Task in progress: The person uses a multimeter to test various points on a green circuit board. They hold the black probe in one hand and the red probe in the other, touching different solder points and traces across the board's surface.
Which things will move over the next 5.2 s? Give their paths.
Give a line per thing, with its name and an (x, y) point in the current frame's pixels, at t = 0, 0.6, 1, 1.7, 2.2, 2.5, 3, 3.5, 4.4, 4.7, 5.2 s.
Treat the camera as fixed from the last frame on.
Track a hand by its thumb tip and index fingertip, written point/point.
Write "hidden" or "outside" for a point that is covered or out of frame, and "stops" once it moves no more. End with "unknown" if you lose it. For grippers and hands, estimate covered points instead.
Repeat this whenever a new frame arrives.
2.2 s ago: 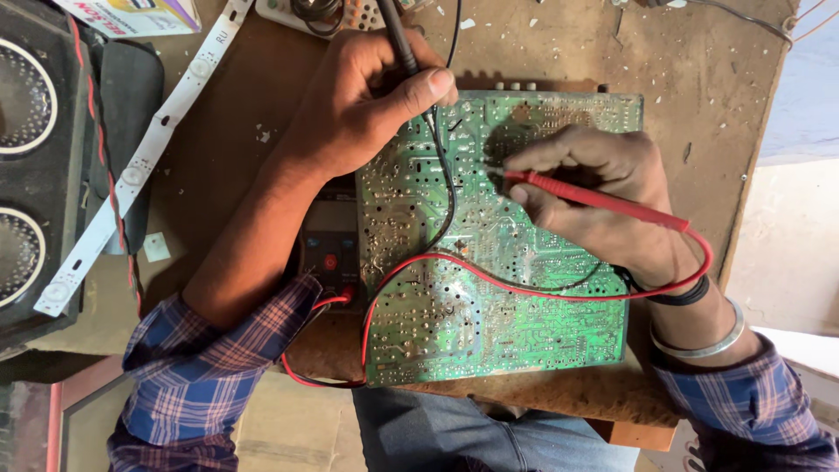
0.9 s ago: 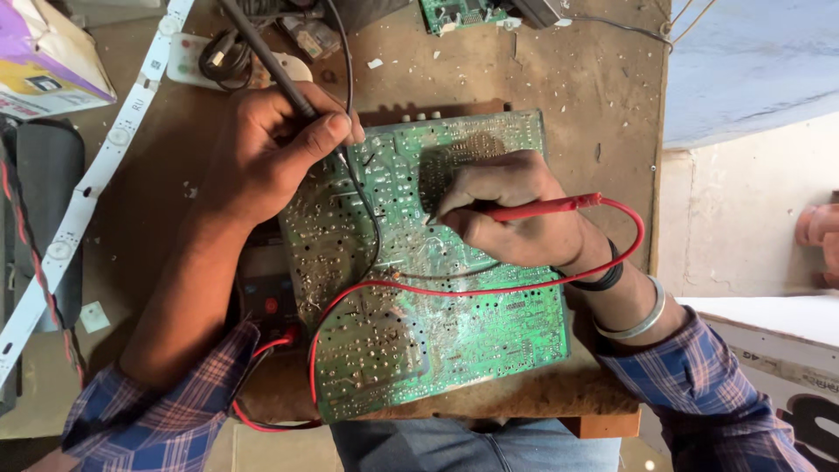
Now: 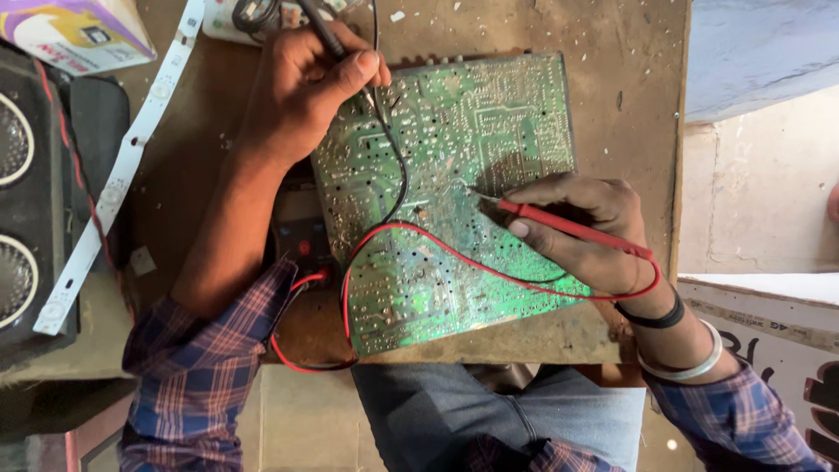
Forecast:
black multimeter probe: (325, 34) (317, 16) (314, 14) (317, 15) (315, 16) (317, 16) (319, 18) (318, 20) (319, 27) (323, 32) (323, 34)
red multimeter probe: (566, 226) (550, 218) (544, 222) (539, 223) (540, 224) (538, 224) (536, 224) (536, 217) stops
right hand: (511, 228)/(508, 203) (489, 226)/(490, 212) (485, 232)/(486, 218) (480, 233)/(479, 216) (479, 235)/(478, 216) (477, 235)/(475, 216) (478, 234)/(476, 215) (478, 229)/(477, 211) stops

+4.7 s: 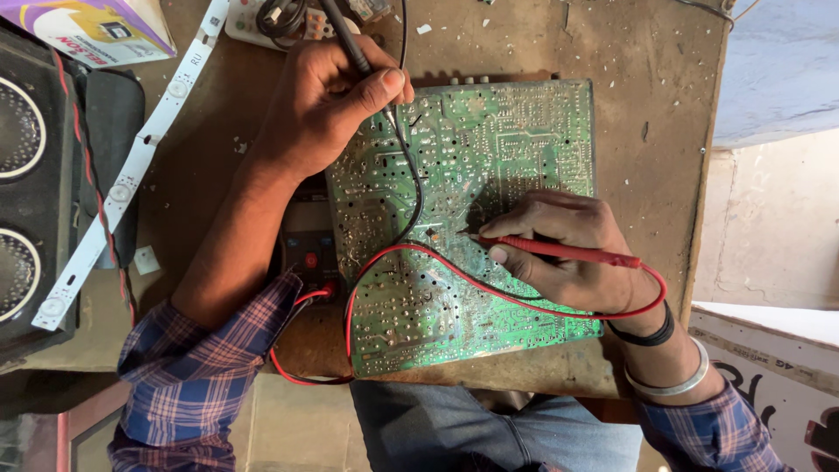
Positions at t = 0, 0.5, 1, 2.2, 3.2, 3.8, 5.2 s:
black multimeter probe: (349, 42) (349, 44) (351, 49) (352, 53) (350, 49) (335, 20) (334, 49)
red multimeter probe: (558, 250) (557, 249) (583, 242) (560, 251) (569, 242) (548, 218) (580, 131)
left hand: (395, 80)/(402, 91) (396, 82)/(401, 91) (393, 81)/(399, 93) (395, 81)/(400, 90) (395, 81)/(399, 91) (397, 76)/(402, 88) (388, 93)/(394, 107)
right hand: (492, 258)/(493, 240) (493, 256)/(496, 238) (508, 248)/(508, 237) (493, 257)/(498, 239) (500, 243)/(503, 227) (510, 218)/(525, 199) (578, 120)/(539, 98)

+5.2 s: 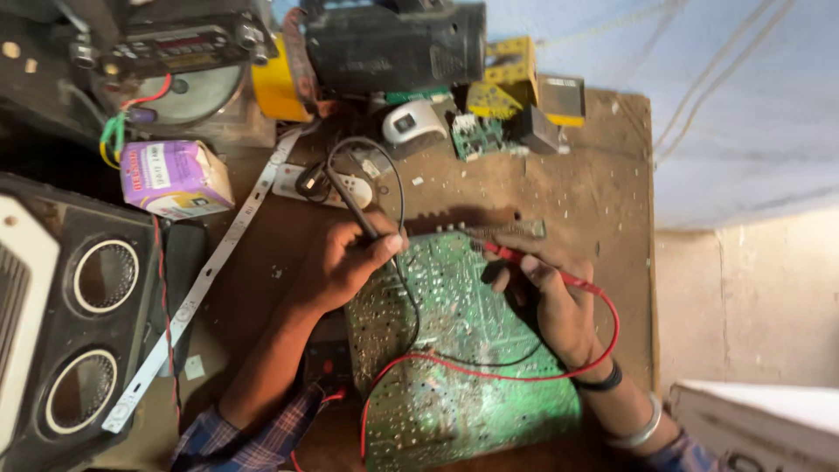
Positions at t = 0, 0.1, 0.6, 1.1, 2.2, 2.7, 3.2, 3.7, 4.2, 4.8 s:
black multimeter probe: (359, 215) (363, 214) (380, 208) (403, 221) (399, 202) (364, 204) (378, 218) (400, 212) stops
red multimeter probe: (537, 267) (549, 272) (546, 260) (544, 263) (526, 271) (529, 280) (556, 253) (544, 282) (534, 287) (532, 287)
left hand: (397, 243)/(402, 249) (397, 244)/(401, 250) (404, 251)/(413, 246) (433, 237)/(442, 211) (422, 222)/(436, 211) (425, 231)/(404, 217) (426, 225)/(427, 206) (436, 244)/(439, 236) (435, 250)/(436, 242) (434, 251)/(435, 244)
right hand: (534, 260)/(506, 243) (535, 256)/(508, 244) (524, 254)/(503, 254) (515, 253)/(516, 253) (521, 265)/(487, 247) (511, 271)/(487, 246) (587, 243)/(520, 216) (509, 270)/(511, 262) (495, 279)/(499, 278) (492, 280)/(495, 278)

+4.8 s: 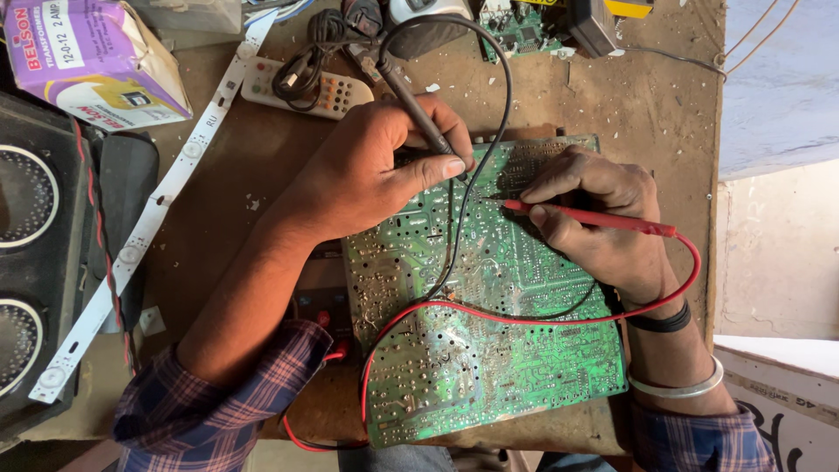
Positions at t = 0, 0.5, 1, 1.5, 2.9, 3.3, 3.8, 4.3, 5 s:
black multimeter probe: (418, 115) (416, 116) (417, 116) (418, 115) (409, 100) stops
red multimeter probe: (586, 216) (584, 217) (586, 225) (586, 226) (584, 223) (581, 221) (578, 221) (597, 196) (584, 196)
left hand: (458, 168)/(459, 158) (458, 170)/(459, 159) (459, 169)/(459, 159) (459, 171)/(459, 161) (461, 152)/(463, 145) (448, 133)/(455, 128) (447, 134)/(453, 126) (447, 133)/(453, 124) (458, 134)/(458, 127)
right hand: (531, 208)/(534, 205) (534, 208)/(535, 205) (532, 224)/(533, 216) (534, 225)/(535, 218) (535, 221)/(535, 213) (532, 220)/(531, 214) (533, 221)/(531, 213) (555, 188)/(549, 180) (575, 198)/(526, 157)

